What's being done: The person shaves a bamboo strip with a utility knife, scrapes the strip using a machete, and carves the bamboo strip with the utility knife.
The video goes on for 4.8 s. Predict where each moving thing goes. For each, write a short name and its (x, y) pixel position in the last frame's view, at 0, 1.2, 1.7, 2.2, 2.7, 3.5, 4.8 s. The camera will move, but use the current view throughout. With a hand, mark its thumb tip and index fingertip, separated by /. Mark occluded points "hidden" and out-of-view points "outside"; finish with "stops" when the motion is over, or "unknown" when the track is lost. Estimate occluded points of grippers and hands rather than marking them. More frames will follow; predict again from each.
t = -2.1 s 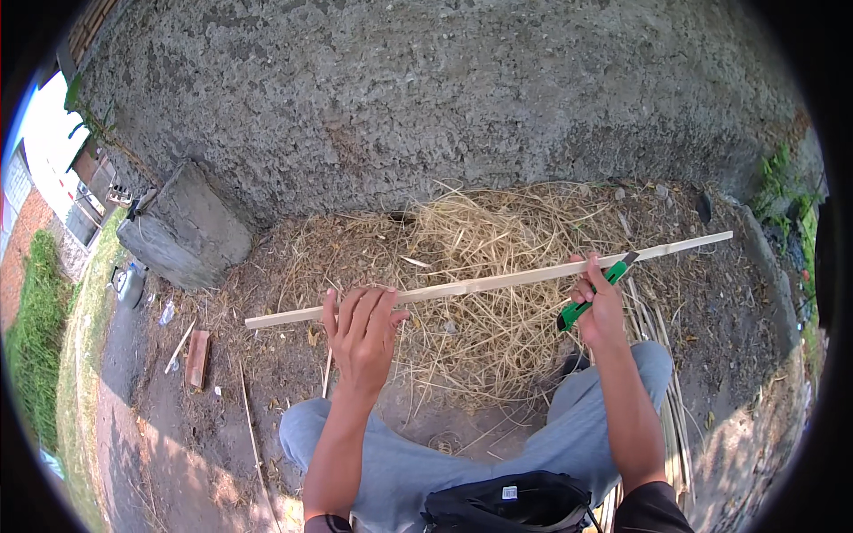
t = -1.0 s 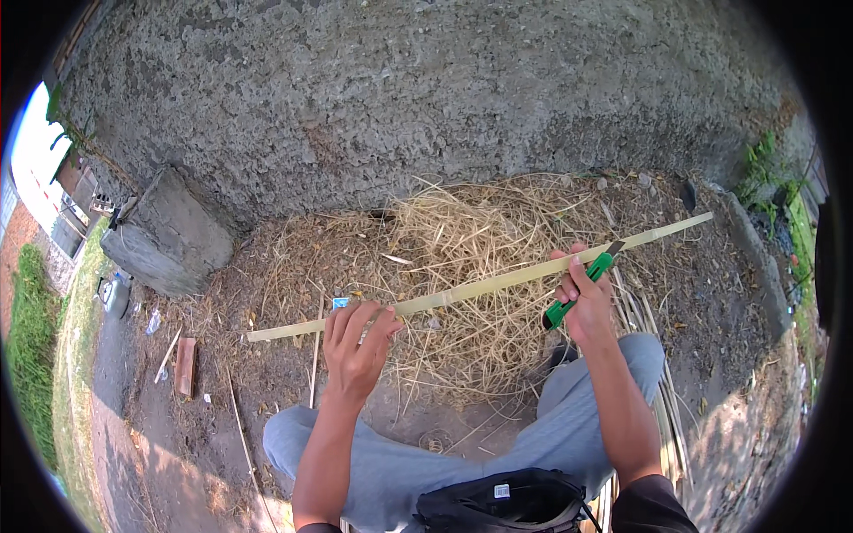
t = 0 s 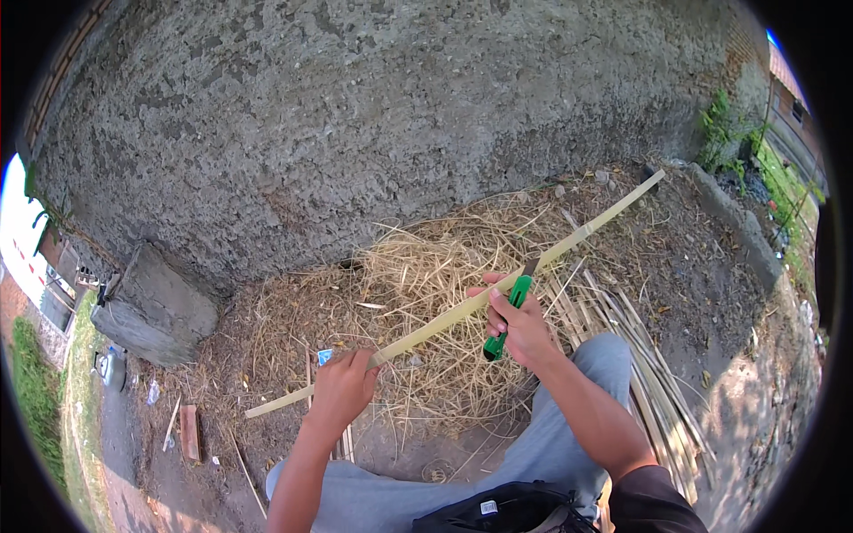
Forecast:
long bamboo strip: (450, 316) (444, 310) (439, 322) (414, 337) (424, 369) (421, 357) (427, 359)
green utility knife: (510, 308) (497, 308) (489, 307) (442, 367) (441, 389) (435, 404) (442, 408)
left hand: (384, 373)/(366, 355) (350, 297)/(340, 299) (394, 386)/(386, 388) (411, 392)/(420, 394) (412, 405)/(429, 407) (409, 403)/(422, 413) (409, 422)/(422, 434)
right hand: (494, 292)/(487, 279) (478, 290)/(471, 281) (472, 294)/(469, 286) (442, 371)/(443, 357) (439, 398)/(442, 380) (433, 409)/(433, 398) (440, 407)/(447, 403)

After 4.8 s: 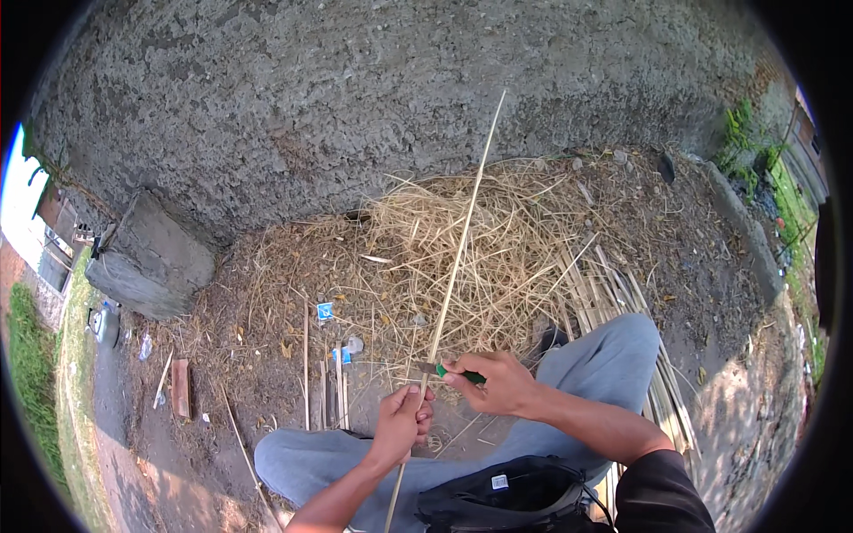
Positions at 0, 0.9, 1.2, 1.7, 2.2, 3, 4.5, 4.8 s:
long bamboo strip: (441, 320) (432, 313) (431, 309) (426, 312) (429, 328) (435, 360) (420, 376) (373, 345)
green utility knife: (456, 373) (447, 375) (447, 370) (445, 366) (451, 349) (485, 298) (508, 275) (525, 264)
left hand: (418, 387)/(431, 401) (416, 376)/(432, 387) (413, 376)/(429, 390) (410, 377)/(425, 392) (411, 392)/(426, 406) (376, 482)/(389, 496) outside outside
right hand: (454, 373)/(461, 368) (448, 382)/(453, 375) (445, 376)/(448, 369) (442, 371)/(441, 359) (448, 353)/(452, 344) (483, 298)/(487, 298) (509, 276)/(510, 276) (525, 265)/(525, 269)

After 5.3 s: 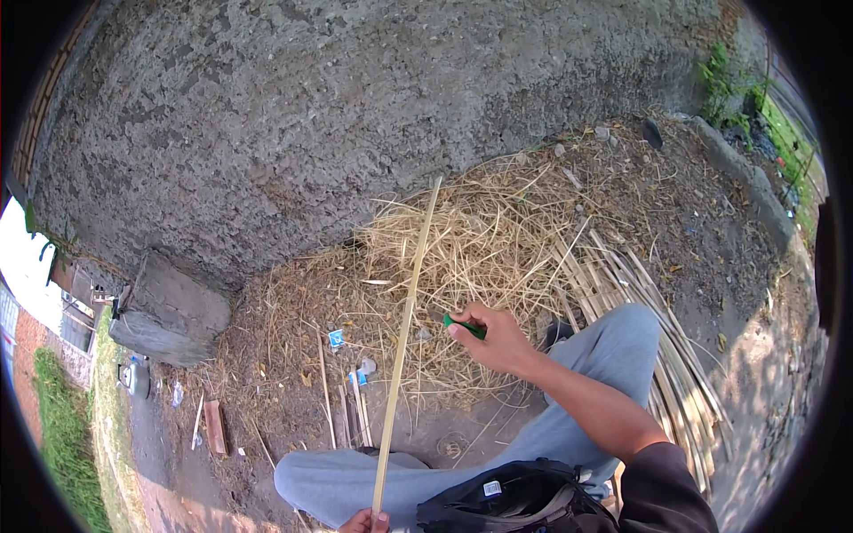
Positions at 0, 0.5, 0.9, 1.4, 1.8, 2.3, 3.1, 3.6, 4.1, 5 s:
long bamboo strip: (397, 366) (417, 350) (424, 338) (423, 336) (416, 328) (412, 323) (434, 335) (438, 356) (433, 365) (368, 323)
green utility knife: (464, 325) (442, 379) (438, 387) (435, 392) (431, 394) (426, 384) (449, 328) (469, 286) (467, 289) (468, 294)
left hand: (381, 515)/(388, 519) (419, 434)/(416, 448) (449, 409)/(433, 418) (446, 415)/(435, 422) (437, 417)/(430, 422) (435, 423)/(420, 415) (442, 453)/(426, 446) (421, 488)/(414, 481) (407, 509)/(405, 500) (346, 428)/(365, 432)
right hand: (454, 328)/(461, 325) (437, 388)/(441, 378) (433, 394)/(437, 385) (433, 401)/(433, 390) (433, 401)/(429, 391) (427, 393)/(422, 381) (444, 333)/(447, 325) (465, 290)/(470, 288) (463, 291)/(468, 290) (463, 299)/(466, 295)

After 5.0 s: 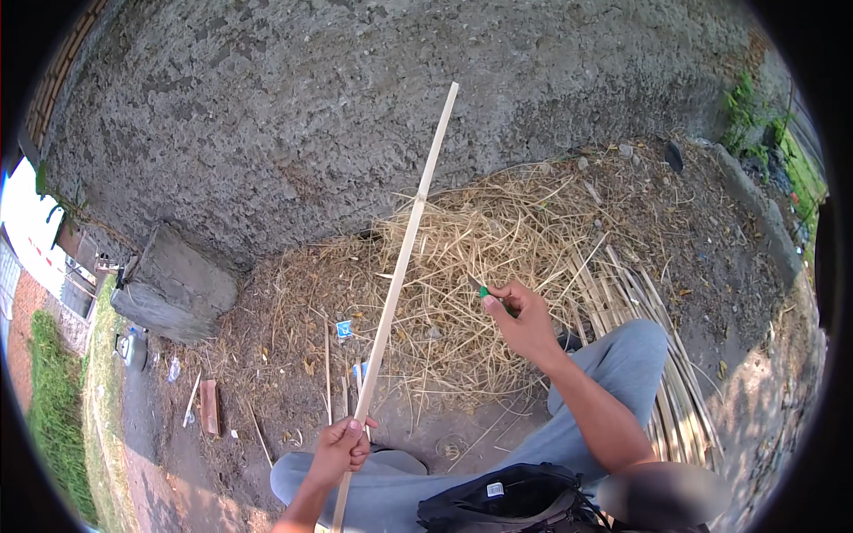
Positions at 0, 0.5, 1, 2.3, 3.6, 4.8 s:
long bamboo strip: (386, 317) (444, 333) (430, 314) (434, 316) (474, 316) (455, 303)
green utility knife: (492, 297) (466, 354) (450, 384) (444, 389) (515, 302) (471, 328)
left hand: (354, 422)/(373, 427) (415, 394)/(434, 400) (420, 385)/(429, 393) (423, 396)/(434, 403) (430, 421)/(444, 422) (406, 441)/(417, 440)
right hand: (487, 302)/(489, 298) (458, 364)/(465, 353) (446, 391)/(450, 381) (444, 396)/(443, 384) (504, 299)/(509, 299) (470, 334)/(476, 326)

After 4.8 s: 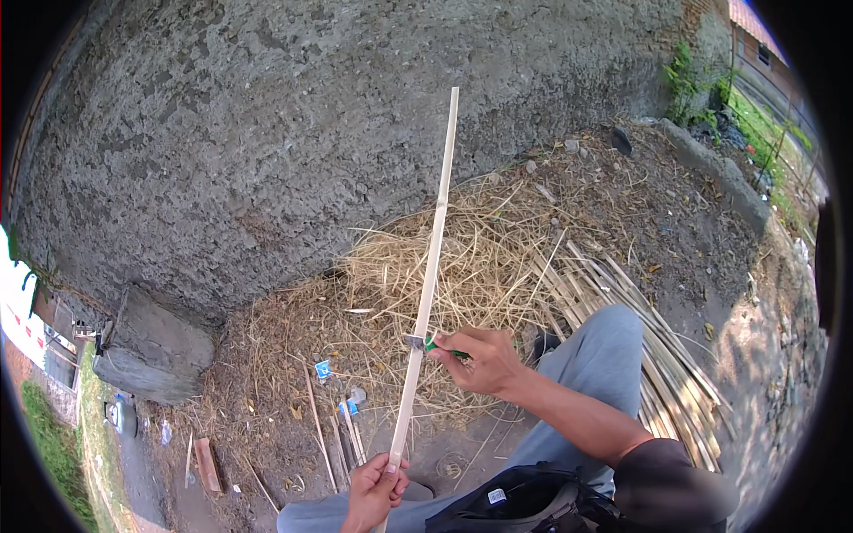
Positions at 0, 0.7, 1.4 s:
long bamboo strip: (421, 326) (423, 366) (409, 366)
green utility knife: (440, 348) (458, 306) (470, 311)
left hand: (399, 467)/(410, 465) (391, 530)/(399, 531) outside
right hand: (440, 353)/(444, 345) (451, 311)/(459, 307) (449, 314)/(452, 316)

